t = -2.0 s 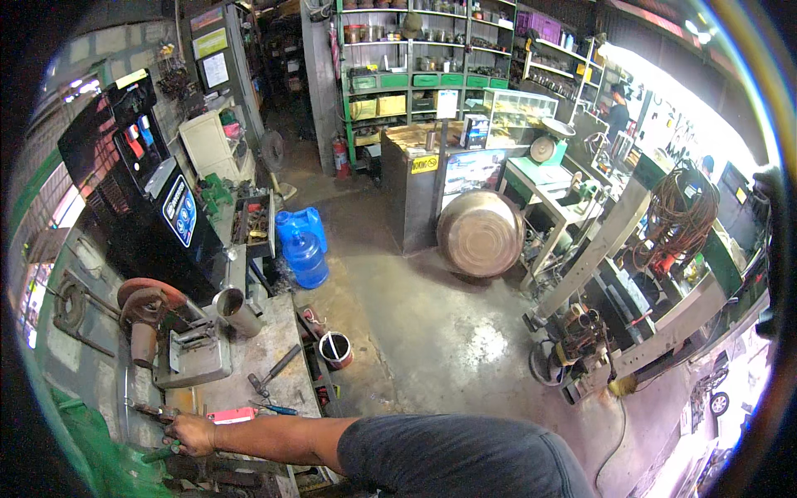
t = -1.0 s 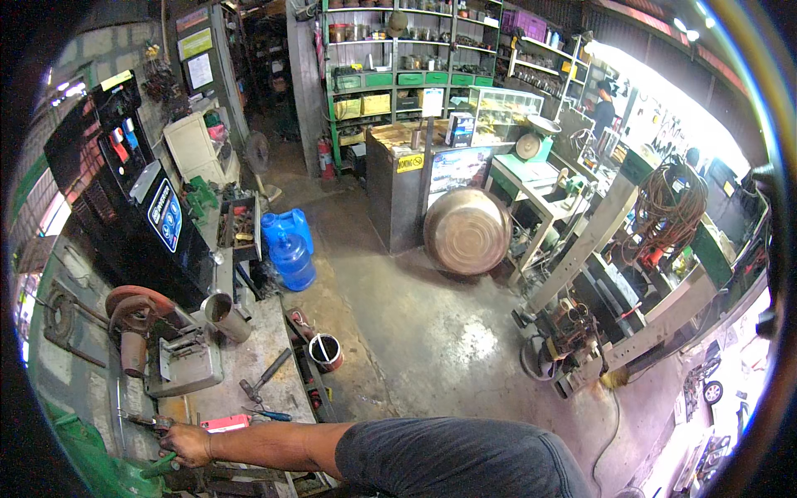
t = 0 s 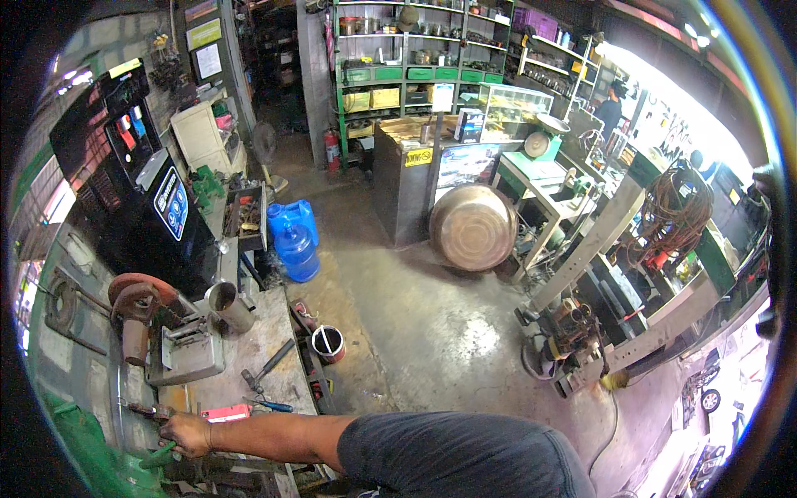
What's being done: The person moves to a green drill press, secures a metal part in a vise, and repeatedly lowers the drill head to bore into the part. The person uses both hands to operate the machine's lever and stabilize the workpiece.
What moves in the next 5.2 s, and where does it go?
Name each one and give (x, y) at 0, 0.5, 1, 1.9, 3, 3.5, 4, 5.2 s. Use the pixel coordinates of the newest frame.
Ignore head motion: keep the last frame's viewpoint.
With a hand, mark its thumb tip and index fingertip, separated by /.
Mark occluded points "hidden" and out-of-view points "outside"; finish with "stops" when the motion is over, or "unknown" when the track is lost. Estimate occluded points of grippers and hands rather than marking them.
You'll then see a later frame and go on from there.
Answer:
green spoked drill press feed handle: (156, 457) (157, 454) (155, 456) (155, 460) (158, 458) (213, 407) (211, 402) (214, 412)
right hand: (174, 448)/(172, 438) (175, 446)/(170, 436) (176, 448)/(170, 438) (179, 450)/(170, 439) (182, 448)/(170, 436) (182, 430)/(175, 429) stops

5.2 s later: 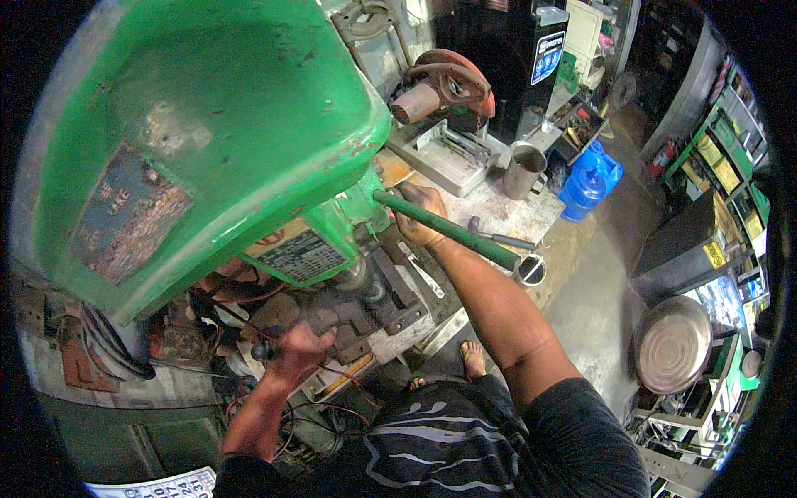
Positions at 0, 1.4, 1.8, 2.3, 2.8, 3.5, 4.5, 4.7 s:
green spoked drill press feed handle: (413, 213) (415, 214) (396, 200) (372, 192) (414, 245) stops
left hand: (331, 336)/(324, 321) (327, 341)/(315, 326) (330, 332)/(316, 323) (340, 309)/(323, 306) (358, 313)/(338, 306) (361, 310)/(339, 300) (320, 298)/(306, 289) (324, 292)/(311, 283)
right hand: (394, 201)/(392, 198) (391, 191)/(394, 198) (397, 216)/(397, 205) (450, 239)/(473, 180) (609, 388)/(624, 374) unknown

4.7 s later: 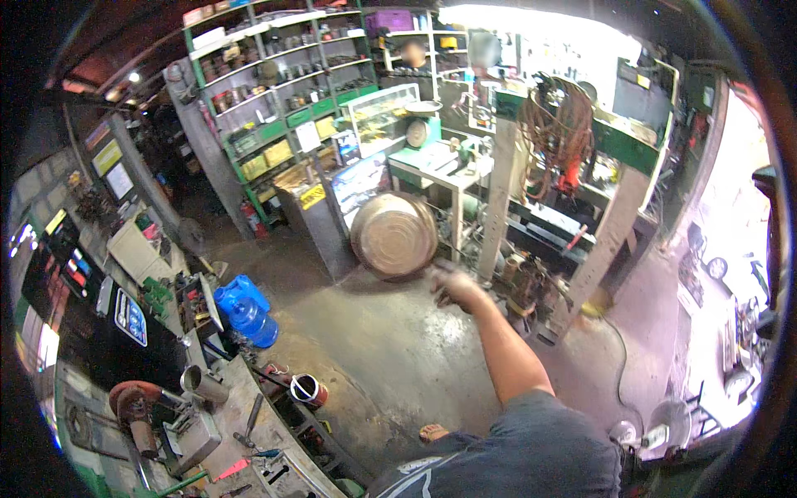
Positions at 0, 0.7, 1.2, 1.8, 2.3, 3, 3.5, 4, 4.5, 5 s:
green spoked drill press feed handle: (181, 484) (181, 484) (181, 484) (181, 484) (181, 484) (181, 484) (181, 484) (181, 483) (181, 482) (175, 465)
right hand: (439, 291)/(440, 274) (479, 394)/(491, 391) (457, 379)/(466, 377) (396, 405)/(397, 397) (452, 389)/(448, 387) (286, 390)/(291, 394) (112, 459)/(126, 481) (103, 440)/(106, 442) (200, 489)/(205, 486) (198, 485)/(194, 486)

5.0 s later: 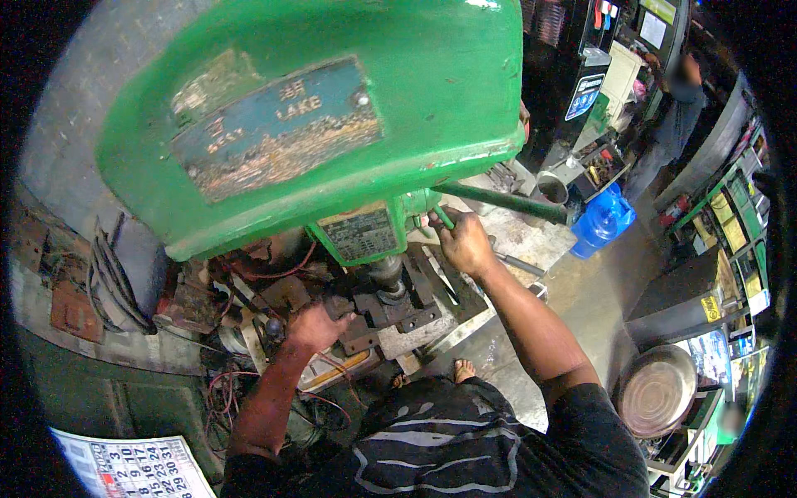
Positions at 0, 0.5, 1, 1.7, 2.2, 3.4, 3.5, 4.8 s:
green spoked drill press feed handle: (463, 199) (472, 217) (474, 221) (468, 224) (459, 226) (442, 230) (442, 230) (435, 230)
left hand: (352, 319)/(323, 310) (351, 321)/(320, 308) (350, 323)/(323, 309) (347, 324)/(322, 310) (348, 322)/(332, 301) (347, 327)/(325, 306) (347, 327)/(325, 306) (350, 321)/(324, 294)
right hand: (440, 228)/(434, 218) (439, 219)/(435, 210) (437, 218)/(436, 214) (435, 227)/(430, 211) (436, 223)/(427, 211) (425, 228)/(424, 209) stops

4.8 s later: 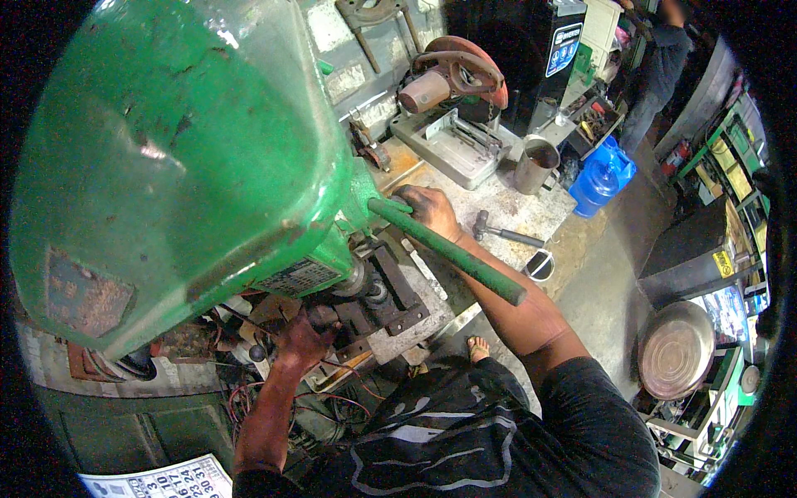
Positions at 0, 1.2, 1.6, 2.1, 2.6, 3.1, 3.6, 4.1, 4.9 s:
green spoked drill press feed handle: (408, 224) (407, 223) (405, 224) (405, 224) (404, 225) (403, 193) (418, 210) (424, 217) (420, 209)
left hand: (340, 328)/(311, 303) (335, 330)/(313, 313) (336, 328)/(311, 308) (333, 331)/(307, 307) (334, 335)/(310, 314) (339, 326)/(311, 320) (341, 326)/(312, 314) (338, 330)/(313, 313) (341, 330)/(308, 318)
right hand: (399, 217)/(392, 197) (398, 217)/(393, 199) (398, 216)/(394, 196) (399, 217)/(394, 196) (398, 218)/(394, 199) (403, 225)/(405, 217) (400, 204)/(396, 202) stops

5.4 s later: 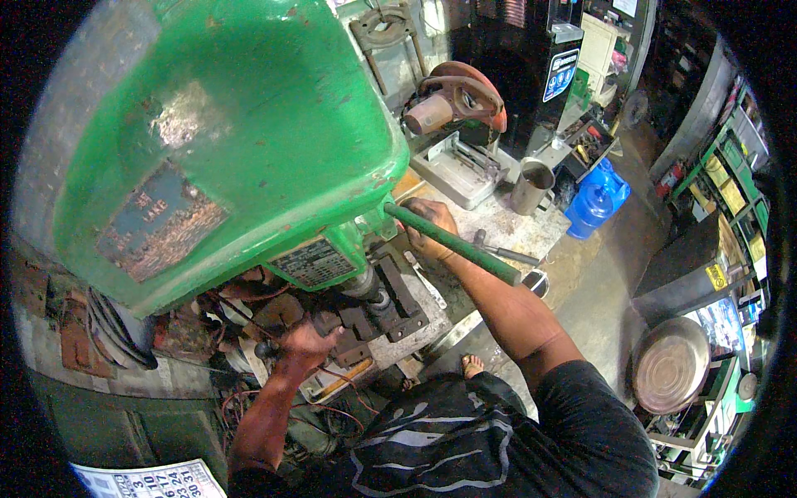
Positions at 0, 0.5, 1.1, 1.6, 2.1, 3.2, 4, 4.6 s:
right hand: (403, 219)/(401, 215) (404, 219)/(402, 217) (403, 224)/(401, 211) (405, 223)/(401, 213) (460, 278)/(468, 247) unknown

